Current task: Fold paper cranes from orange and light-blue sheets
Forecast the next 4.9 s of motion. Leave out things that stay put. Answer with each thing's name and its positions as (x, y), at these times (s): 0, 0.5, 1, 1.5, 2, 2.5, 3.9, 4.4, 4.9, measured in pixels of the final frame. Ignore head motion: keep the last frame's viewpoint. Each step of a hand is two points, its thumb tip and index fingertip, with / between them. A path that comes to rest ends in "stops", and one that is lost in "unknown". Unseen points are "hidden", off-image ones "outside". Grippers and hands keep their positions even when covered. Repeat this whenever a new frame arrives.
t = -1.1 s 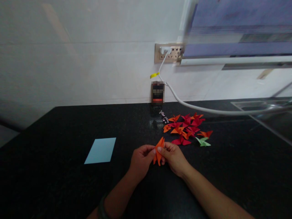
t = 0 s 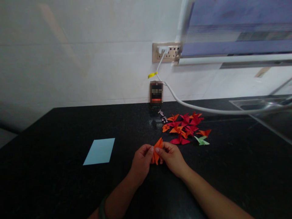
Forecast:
partly folded orange paper crane: (157, 150) (157, 151) (156, 150) (158, 151) (158, 149) (158, 149) (155, 150) (155, 150) (151, 148)

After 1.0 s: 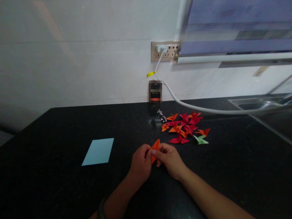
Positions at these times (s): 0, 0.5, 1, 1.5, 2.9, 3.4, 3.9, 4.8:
partly folded orange paper crane: (155, 150) (157, 151) (157, 149) (157, 149) (154, 150) (154, 149) (150, 147) (150, 148)
left hand: (152, 150)/(153, 154) (154, 151)/(154, 154) (152, 150)/(153, 150) (152, 151)/(155, 148) (152, 149)/(153, 150) (153, 150)/(153, 152) (151, 146)/(151, 148) (151, 148)/(150, 151)

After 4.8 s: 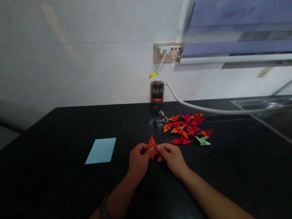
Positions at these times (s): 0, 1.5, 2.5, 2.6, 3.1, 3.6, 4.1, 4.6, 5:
left hand: (153, 147)/(152, 150) (153, 149)/(153, 151) (155, 150)/(157, 156) (154, 150)/(157, 155) (155, 148)/(158, 153) (153, 149)/(155, 149) (154, 149)/(157, 151) (154, 149)/(156, 151) (155, 150)/(159, 150)
right hand: (156, 146)/(155, 151) (157, 146)/(159, 147) (160, 150)/(158, 153) (158, 151)/(156, 153) (158, 153)/(155, 155) (160, 151)/(156, 149) (159, 149)/(157, 153) (158, 148)/(157, 150) (157, 151)/(158, 152)

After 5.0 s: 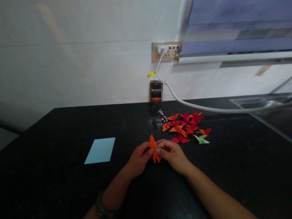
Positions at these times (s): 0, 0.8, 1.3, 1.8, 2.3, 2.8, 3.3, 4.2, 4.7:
partly folded orange paper crane: (154, 148) (154, 148) (154, 148) (155, 149) (155, 149) (154, 151) (157, 156) (151, 147) (150, 146)
left hand: (154, 149)/(157, 149) (152, 148)/(155, 148) (153, 147)/(155, 149) (154, 149)/(153, 155) (155, 149)/(155, 154) (158, 151)/(158, 155) (157, 157)/(155, 165) (154, 148)/(153, 156) (152, 147)/(153, 152)
right hand: (156, 150)/(157, 151) (157, 144)/(156, 145) (157, 146)/(156, 149) (158, 147)/(156, 151) (155, 146)/(156, 151) (156, 148)/(158, 152) (153, 156)/(157, 155) (151, 154)/(152, 165) (153, 151)/(157, 148)

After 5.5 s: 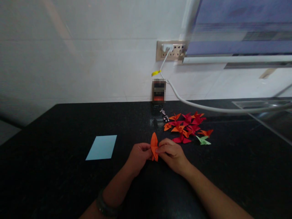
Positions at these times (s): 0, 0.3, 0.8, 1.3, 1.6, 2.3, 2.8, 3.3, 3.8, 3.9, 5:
partly folded orange paper crane: (154, 147) (155, 146) (161, 148) (158, 148) (156, 146) (155, 149) (153, 150) (156, 146) (156, 146) (156, 146) (156, 150)
left hand: (156, 150)/(157, 151) (154, 145)/(157, 148) (159, 152)/(161, 156) (157, 150)/(159, 153) (156, 148)/(155, 144) (155, 146)/(155, 146) (152, 144)/(154, 146) (154, 146)/(155, 144) (153, 147)/(156, 147) (153, 148)/(156, 147) (154, 147)/(154, 146)
right hand: (159, 152)/(155, 155) (161, 153)/(154, 154) (159, 144)/(161, 149) (160, 142)/(159, 148) (155, 149)/(154, 150) (155, 148)/(155, 148) (157, 147)/(155, 150) (158, 148)/(156, 149) (158, 147)/(156, 140) (158, 147)/(155, 142) (159, 147)/(153, 144)

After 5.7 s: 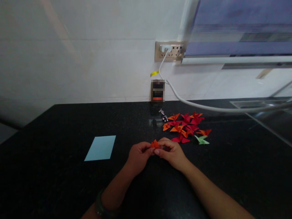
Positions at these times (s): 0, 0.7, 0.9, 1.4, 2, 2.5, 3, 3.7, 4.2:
partly folded orange paper crane: (155, 145) (155, 146) (155, 145) (155, 144) (154, 146) (157, 148) (159, 151) (159, 153) (153, 146)
left hand: (155, 150)/(156, 150) (156, 146)/(157, 148) (156, 146)/(157, 146) (157, 151)/(157, 145) (154, 147)/(155, 145) (156, 148)/(157, 147) (158, 152)/(158, 150) (161, 154)/(160, 151) (155, 146)/(155, 146)
right hand: (155, 151)/(154, 148) (160, 141)/(158, 146) (158, 144)/(159, 145) (158, 147)/(158, 149) (157, 152)/(153, 155) (160, 141)/(160, 146) (161, 142)/(164, 151) (156, 145)/(158, 152) (155, 149)/(156, 151)

